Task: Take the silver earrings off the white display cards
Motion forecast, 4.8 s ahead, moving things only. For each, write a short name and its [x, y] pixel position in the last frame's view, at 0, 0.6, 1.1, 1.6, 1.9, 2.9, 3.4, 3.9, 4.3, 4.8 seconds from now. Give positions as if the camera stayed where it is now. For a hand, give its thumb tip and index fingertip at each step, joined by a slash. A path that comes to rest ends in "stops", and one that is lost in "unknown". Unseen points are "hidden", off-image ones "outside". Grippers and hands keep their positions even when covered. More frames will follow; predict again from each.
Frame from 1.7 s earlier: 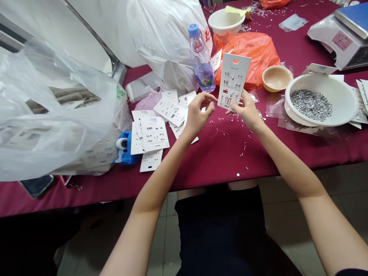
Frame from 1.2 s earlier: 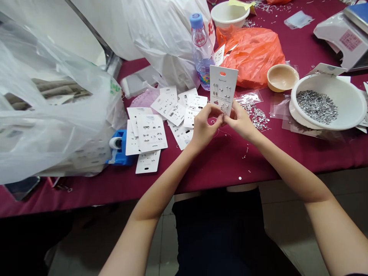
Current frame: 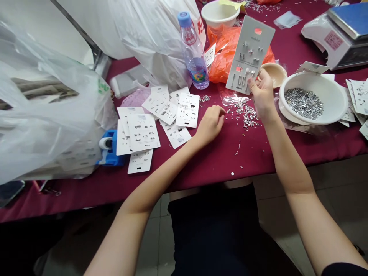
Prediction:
white earring display card: [250, 55] [254, 54] [253, 56] [237, 64] [231, 69] [236, 68] [266, 50] [261, 54] [259, 56] [257, 59]
left hand: [221, 116]/[225, 116] [240, 111]/[243, 113] [240, 111]/[243, 113] [227, 85]/[223, 82] [239, 93]/[226, 81] [240, 94]/[232, 82] [229, 105]/[235, 100] [246, 122]/[247, 126] [244, 118]/[246, 120] [241, 120]/[244, 120]
right hand: [245, 75]/[239, 71] [246, 71]/[249, 65] [247, 72]/[247, 69] [233, 84]/[234, 77] [232, 88]/[231, 84] [236, 86]/[241, 86] [255, 73]/[257, 73] [253, 74]/[261, 76] [251, 74]/[259, 77] [250, 73]/[256, 79]

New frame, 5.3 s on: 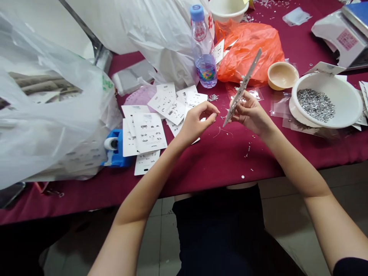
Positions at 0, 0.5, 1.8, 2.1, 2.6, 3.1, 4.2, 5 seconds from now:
white earring display card: [242, 87] [240, 103] [231, 105] [227, 110] [227, 110] [226, 110] [230, 112] [226, 110]
left hand: [215, 115]/[217, 116] [219, 126]/[218, 119] [222, 126]/[213, 118] [221, 126]/[212, 121] [222, 127]/[213, 121] [222, 126]/[218, 123] [222, 126]/[220, 128] [222, 126]/[220, 128]
right hand: [232, 105]/[235, 99] [226, 128]/[226, 126] [218, 130]/[224, 121] [217, 130]/[223, 122] [219, 130]/[223, 121] [218, 130]/[222, 120] [218, 132]/[225, 124] [218, 129]/[223, 121]

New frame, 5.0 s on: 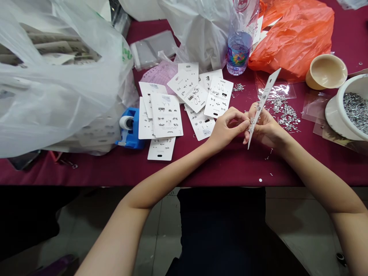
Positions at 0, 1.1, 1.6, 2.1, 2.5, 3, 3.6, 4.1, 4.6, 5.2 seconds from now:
white earring display card: [262, 105] [263, 105] [261, 106] [252, 108] [350, 51] outside [347, 61] [275, 100] [273, 99] [265, 99]
left hand: [253, 122]/[246, 124] [252, 120]/[246, 123] [253, 124]/[246, 125] [257, 125]/[246, 121] [255, 125]/[251, 125] [275, 124]/[277, 125] [259, 120]/[263, 119] [259, 125]/[244, 121] [256, 127]/[246, 123] [253, 127]/[246, 123]
right hand: [250, 126]/[253, 117] [249, 125]/[253, 117] [248, 126]/[251, 118] [246, 125]/[251, 114] [306, 84]/[313, 74] [320, 83]/[329, 71] [301, 95]/[297, 89] [261, 122]/[256, 124] [258, 124]/[255, 124] [246, 128]/[251, 124]

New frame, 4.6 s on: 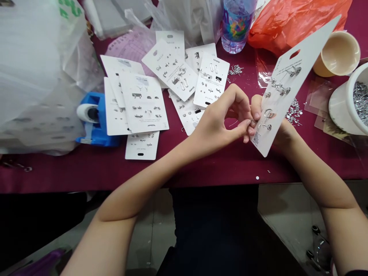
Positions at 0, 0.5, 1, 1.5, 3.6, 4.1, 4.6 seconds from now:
white earring display card: [285, 86] [273, 86] [270, 93] [257, 97] hidden hidden hidden
white earring display card: [211, 81] [211, 81] [211, 81] [211, 81] [224, 92] [302, 54] [291, 58]
left hand: [259, 122]/[247, 117] [255, 122]/[246, 117] [254, 127]/[243, 119] [252, 123]/[245, 115] [224, 64]/[214, 69] [269, 15]/[271, 35] [233, 72]/[234, 77]
right hand: [264, 120]/[257, 118] [248, 125]/[252, 117] [246, 128]/[244, 110] [244, 125]/[245, 110] [284, 48]/[248, 88] [307, 54]/[295, 52] [289, 60]/[286, 50]

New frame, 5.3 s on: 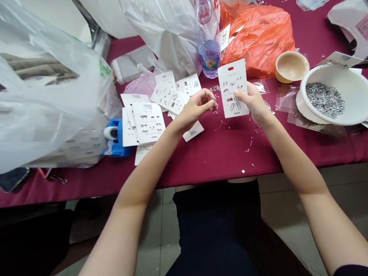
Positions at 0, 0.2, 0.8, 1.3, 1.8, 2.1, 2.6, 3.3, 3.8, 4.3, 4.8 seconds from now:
white earring display card: [233, 89] [227, 93] [220, 96] [227, 91] [221, 93] [217, 95] [197, 89] [197, 88] [192, 89] [191, 89] [199, 96]
left hand: [220, 101]/[214, 102] [218, 106]/[214, 107] [217, 106]/[211, 108] [221, 110]/[214, 113] [220, 109]/[211, 111] [220, 111]/[218, 112] [208, 105]/[208, 105] [207, 105]/[208, 102] [207, 106]/[205, 106] [206, 102]/[203, 107] [216, 114]/[208, 118]
right hand: [230, 90]/[229, 85] [225, 93]/[223, 90] [217, 100]/[219, 91] [223, 95]/[226, 85] [219, 100]/[222, 93] [215, 105]/[217, 101] [258, 96]/[256, 96] [260, 106]/[256, 108] [249, 109]/[247, 110] [242, 117]/[240, 118] [209, 119]/[218, 115]

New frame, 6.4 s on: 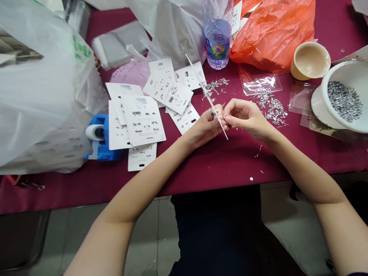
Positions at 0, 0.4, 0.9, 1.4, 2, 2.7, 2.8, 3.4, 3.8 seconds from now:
white earring display card: [208, 97] [208, 98] [209, 98] [210, 96] [209, 96] [205, 97] [205, 97] [204, 98] [201, 102]

